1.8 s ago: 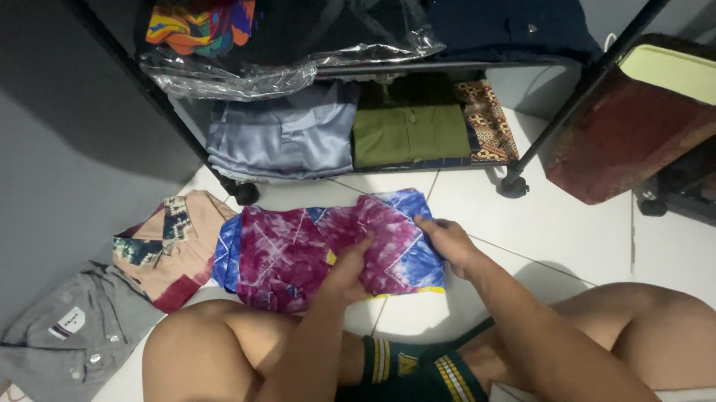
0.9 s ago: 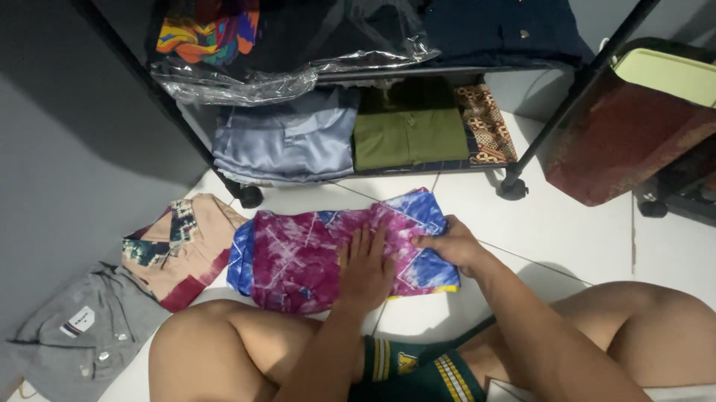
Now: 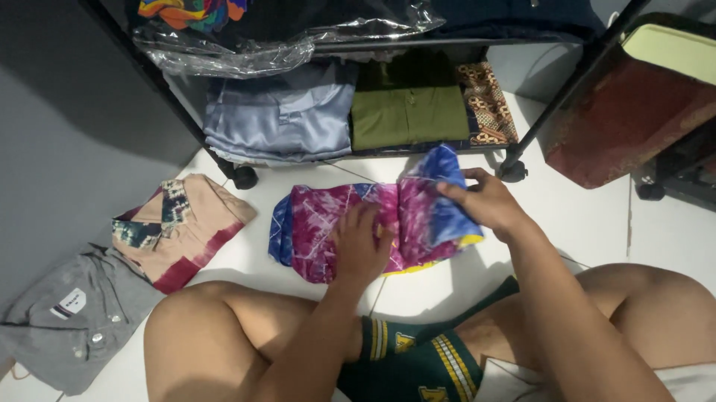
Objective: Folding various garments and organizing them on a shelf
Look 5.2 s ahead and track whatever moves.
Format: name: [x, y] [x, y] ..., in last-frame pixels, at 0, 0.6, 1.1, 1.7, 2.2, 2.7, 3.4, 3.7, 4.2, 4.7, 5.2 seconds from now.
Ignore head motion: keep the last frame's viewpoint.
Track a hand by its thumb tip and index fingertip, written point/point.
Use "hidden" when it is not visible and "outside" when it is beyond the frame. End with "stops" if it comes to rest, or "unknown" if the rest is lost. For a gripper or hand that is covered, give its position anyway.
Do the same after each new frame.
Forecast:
blue, magenta and yellow tie-dye shirt: [386, 218] [329, 222] [316, 215] [313, 212] [320, 217] [373, 216] [382, 249] [380, 245] [377, 248] [374, 232] [373, 236]
left hand: [389, 230]/[379, 208] [327, 212]/[318, 227] [293, 210]/[286, 225] [274, 220]/[273, 230] [288, 215]/[272, 231] [287, 196]/[297, 206] [347, 224]/[338, 236] [339, 220]/[329, 236] [322, 220]/[320, 221] [317, 205]/[320, 205] [322, 214]/[320, 213]
right hand: [432, 187]/[455, 179] [325, 264]/[331, 240] [316, 259]/[320, 218] [300, 278]/[299, 231] [318, 296]/[303, 242] [387, 235]/[391, 224] [416, 216]/[422, 226] [416, 211]/[423, 227] [414, 221]/[414, 213] [412, 203]/[416, 203] [413, 206]/[416, 196]

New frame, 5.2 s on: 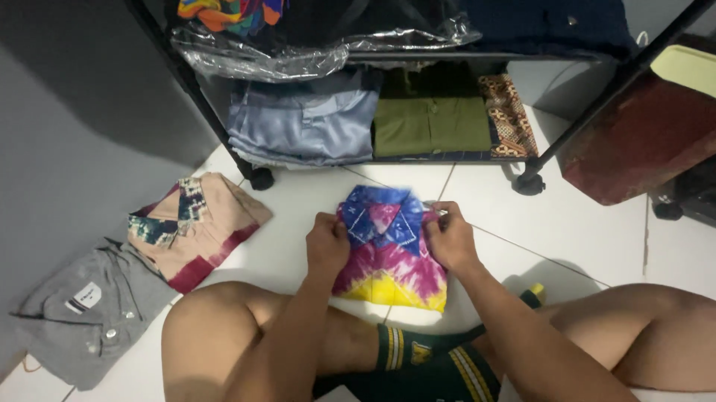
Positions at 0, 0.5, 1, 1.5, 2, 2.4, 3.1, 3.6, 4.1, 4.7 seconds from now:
left hand: [338, 223]/[335, 222] [342, 223]/[337, 229] [355, 210]/[351, 221] [349, 220]/[348, 223] [351, 219]/[340, 226] [355, 217]/[336, 225] [351, 217]/[335, 225] [352, 220]/[342, 226] [355, 218]/[337, 226] [348, 218]/[328, 200]
right hand: [430, 220]/[433, 210] [427, 217]/[442, 227] [430, 210]/[432, 225] [423, 215]/[420, 220] [422, 219]/[420, 226] [417, 220]/[416, 228] [418, 221]/[416, 228] [419, 221]/[418, 227] [417, 221]/[417, 227] [420, 216]/[425, 201]

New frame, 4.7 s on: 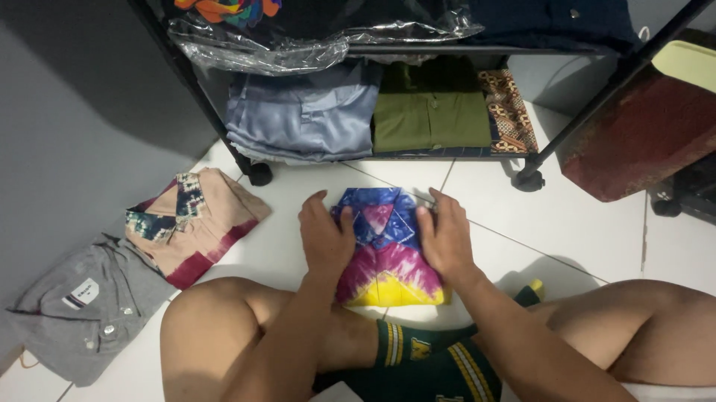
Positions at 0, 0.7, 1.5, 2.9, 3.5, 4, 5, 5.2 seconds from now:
left hand: [348, 210]/[327, 192] [377, 228]/[367, 199] [372, 248]/[372, 236] [355, 236]/[362, 225] [364, 235]/[353, 230] [362, 227]/[355, 220] [369, 242]/[362, 220] [369, 242]/[366, 222]
right hand: [420, 208]/[425, 193] [390, 232]/[395, 204] [384, 239]/[383, 218] [405, 234]/[404, 229] stops

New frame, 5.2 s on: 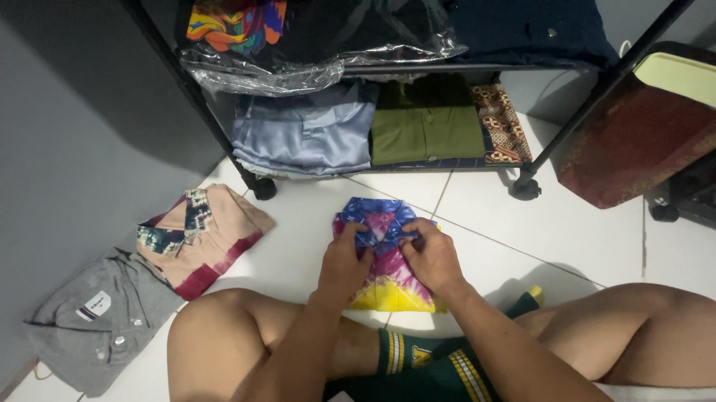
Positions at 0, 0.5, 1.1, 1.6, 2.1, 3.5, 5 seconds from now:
right hand: [401, 248]/[400, 235] [390, 254]/[394, 232] [384, 256]/[386, 218] [383, 255]/[385, 223] [387, 254]/[386, 224] [387, 254]/[386, 225] [384, 251]/[388, 235]

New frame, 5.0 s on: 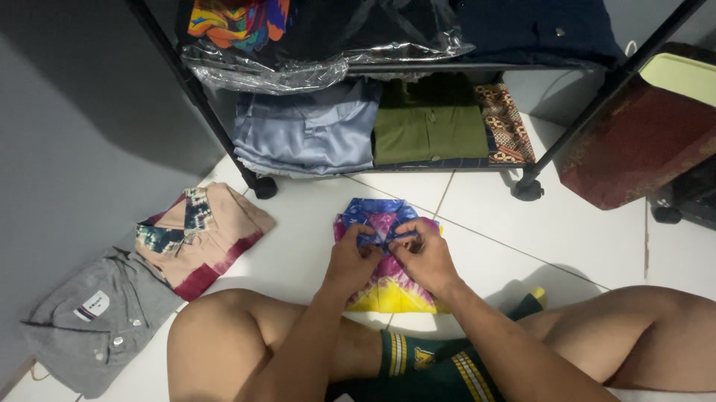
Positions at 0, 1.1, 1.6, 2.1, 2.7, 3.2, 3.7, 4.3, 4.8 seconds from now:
left hand: [376, 250]/[374, 234] [376, 254]/[374, 235] [379, 253]/[370, 230] [379, 242]/[350, 216] [360, 233]/[336, 229] [348, 229]/[336, 233] [349, 212]/[361, 223] [350, 226]/[345, 240] [353, 225]/[347, 238]
right hand: [386, 252]/[390, 235] [389, 245]/[398, 239] [392, 252]/[401, 216] [394, 243]/[434, 215] [411, 237]/[428, 217] [420, 222]/[425, 227] [427, 215]/[429, 219] [415, 225]/[423, 244] [410, 228]/[419, 245]

